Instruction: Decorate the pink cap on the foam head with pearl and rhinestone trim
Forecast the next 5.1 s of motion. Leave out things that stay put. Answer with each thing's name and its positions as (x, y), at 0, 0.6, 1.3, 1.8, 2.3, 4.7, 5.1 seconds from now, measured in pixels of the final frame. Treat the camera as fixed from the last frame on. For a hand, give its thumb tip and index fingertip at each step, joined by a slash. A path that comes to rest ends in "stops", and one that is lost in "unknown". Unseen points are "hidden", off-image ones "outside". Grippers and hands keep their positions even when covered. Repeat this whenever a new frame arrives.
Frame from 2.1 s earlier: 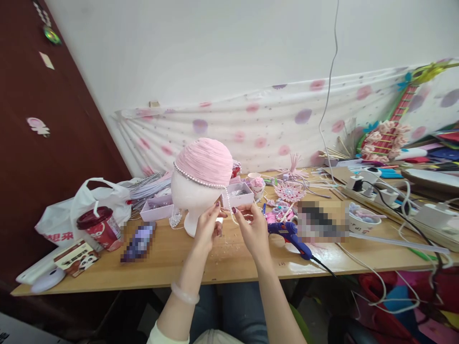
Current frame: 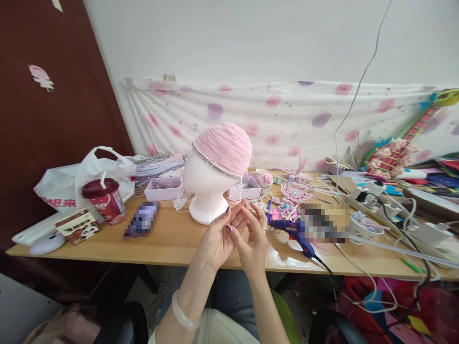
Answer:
white pearl trim strand: (240, 180) (240, 180) (240, 180) (240, 180) (240, 180) (210, 160) (213, 162)
left hand: (230, 210)/(240, 202) (230, 215)/(247, 210) (222, 216)/(219, 218) unknown
right hand: (231, 225)/(238, 208) (248, 219)/(243, 223) (270, 213)/(267, 222) unknown

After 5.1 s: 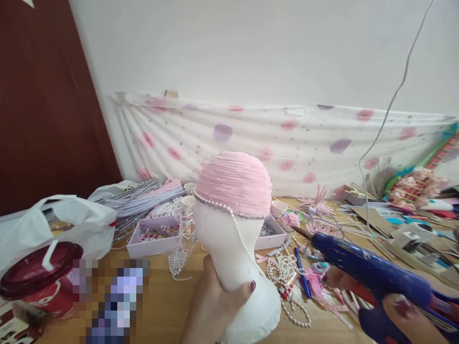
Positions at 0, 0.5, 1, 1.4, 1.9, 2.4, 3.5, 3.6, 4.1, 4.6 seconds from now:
white foam head with pink cap: (234, 237) (230, 221) (229, 225) (231, 226) (229, 228) (233, 236) (239, 239) stops
blue hot glue gun: hidden (420, 244) (404, 336) (357, 310) (347, 272) (350, 262) (333, 275) (335, 276) (344, 284) (346, 283)
white pearl trim strand: (232, 214) (227, 214) (224, 217) (227, 217) (223, 218) (229, 221) (246, 235) (246, 235) (245, 235) (242, 235)
thin wooden stick: hidden (368, 338) outside outside (333, 319) (311, 296) stops
left hand: (250, 282)/(226, 262) (249, 280)/(222, 265) (250, 279)/(222, 271) (251, 281)/(222, 270) (249, 281)/(222, 270) (248, 285)/(224, 264) (256, 294)/(223, 265) stops

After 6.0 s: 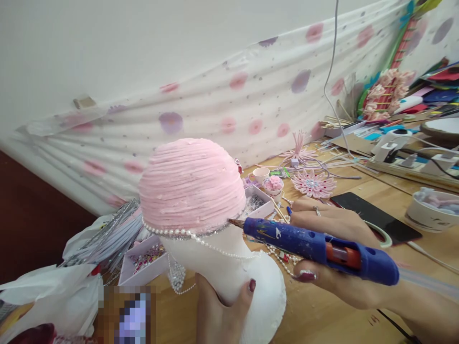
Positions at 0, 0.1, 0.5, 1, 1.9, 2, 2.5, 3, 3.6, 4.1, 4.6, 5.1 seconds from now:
white foam head with pink cap: (203, 234) (202, 234) (199, 236) (194, 236) (190, 236) (190, 236) (192, 236) (197, 238) (186, 219) (186, 220) (202, 231) (205, 226)
blue hot glue gun: (312, 247) (315, 243) (318, 229) (313, 223) (305, 215) (304, 215) (300, 202) (309, 200) (373, 267) (351, 255) (364, 262) (364, 262)
white pearl trim strand: (194, 236) (192, 236) (187, 240) (174, 246) (164, 248) (164, 248) (168, 245) (175, 249) (173, 254) (177, 257) (195, 255) (202, 240)
left hand: (242, 276)/(216, 265) (241, 276)/(216, 265) (239, 276)/(214, 264) (236, 279)/(211, 263) (232, 279)/(205, 262) (233, 277)/(205, 261) (233, 280)/(208, 263) (233, 284)/(208, 263) (244, 285)/(211, 263) (245, 288)/(211, 265) (246, 287)/(215, 267) (244, 276)/(218, 271)
right hand: (279, 264)/(306, 258) (286, 264)/(305, 255) (284, 244)/(314, 248) (284, 239)/(306, 242) (277, 233)/(306, 240) (277, 228)/(298, 236) (279, 192)/(286, 226) (298, 183)/(294, 214) (372, 292)/(360, 271) (346, 270)/(342, 257) (399, 297)/(402, 289) (222, 281)/(225, 272)

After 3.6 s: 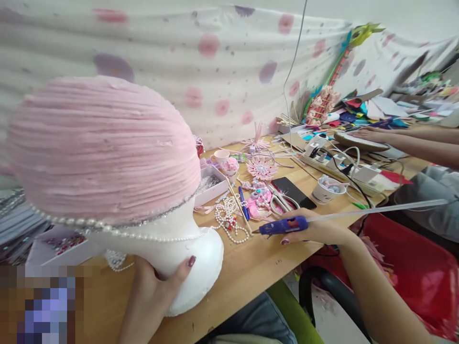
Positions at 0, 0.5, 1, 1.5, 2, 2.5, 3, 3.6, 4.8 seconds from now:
white foam head with pink cap: (129, 191) (130, 193) (150, 205) (153, 199) (154, 203) (156, 206) (149, 211) (149, 212) (180, 232)
blue hot glue gun: (285, 226) (275, 219) (282, 222) stops
white pearl trim strand: (108, 228) (114, 232) (138, 229) (140, 207) (140, 201) (140, 199) (135, 196) (137, 198) (165, 201)
left hand: (189, 249)/(158, 236) (189, 252)/(158, 237) (190, 251)/(162, 239) (190, 242)/(165, 241) (189, 241)/(164, 238) (188, 246)/(163, 235) (176, 247)/(158, 230) (170, 253)/(158, 231) (183, 297)/(186, 261)
right hand: (282, 242)/(278, 231) (271, 230)/(270, 222) (295, 243)/(298, 238) (160, 244)/(164, 236) (191, 201)/(196, 210) (196, 182)/(203, 190) (193, 175)/(199, 184) (191, 167)/(201, 181) (204, 174)/(213, 194)

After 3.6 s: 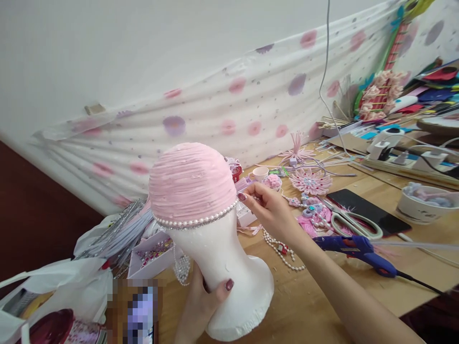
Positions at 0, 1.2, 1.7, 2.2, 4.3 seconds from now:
white foam head with pink cap: (204, 232) (233, 253) (235, 255) (237, 256) (231, 260)
white pearl trim strand: (201, 222) (220, 223) (231, 228) (230, 231) hidden
left hand: (227, 274)/(212, 251) (249, 324)/(241, 286) unknown
right hand: (240, 193)/(248, 204) (252, 198)/(262, 216) (256, 199)/(255, 208) (255, 201)/(251, 209) unknown

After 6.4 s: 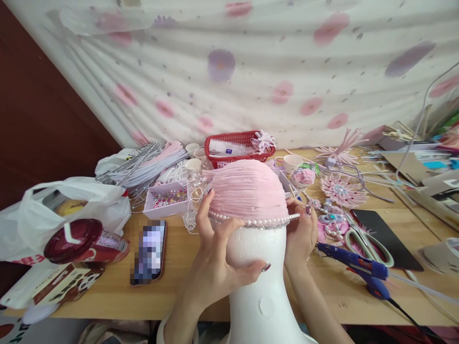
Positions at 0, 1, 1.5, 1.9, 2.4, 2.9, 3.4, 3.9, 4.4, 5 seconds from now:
white foam head with pink cap: (252, 244) (253, 245) (251, 245) (253, 246) (253, 248) (256, 248) (262, 248) (263, 246) (254, 244) (253, 245)
white pearl trim strand: (258, 223) (260, 219) (263, 220) (262, 220) (258, 222) (265, 224) (270, 228) (273, 225) (265, 223) (264, 224)
left hand: (257, 257)/(243, 224) (256, 243)/(241, 214) (251, 242)/(249, 221) (253, 243)/(246, 220) (255, 245)/(246, 224) (255, 245)/(255, 224) (258, 248)/(258, 223) (256, 245)/(264, 221) (246, 242)/(249, 224) (244, 244)/(252, 227)
right hand: (298, 205)/(289, 206) (301, 215)/(294, 214) (308, 220)/(301, 219) (305, 215)/(300, 215) (296, 214)/(292, 215) (311, 224)/(302, 225) (311, 217)/(296, 228) (305, 210)/(298, 223) (286, 209)/(295, 228) (297, 212)/(293, 227)

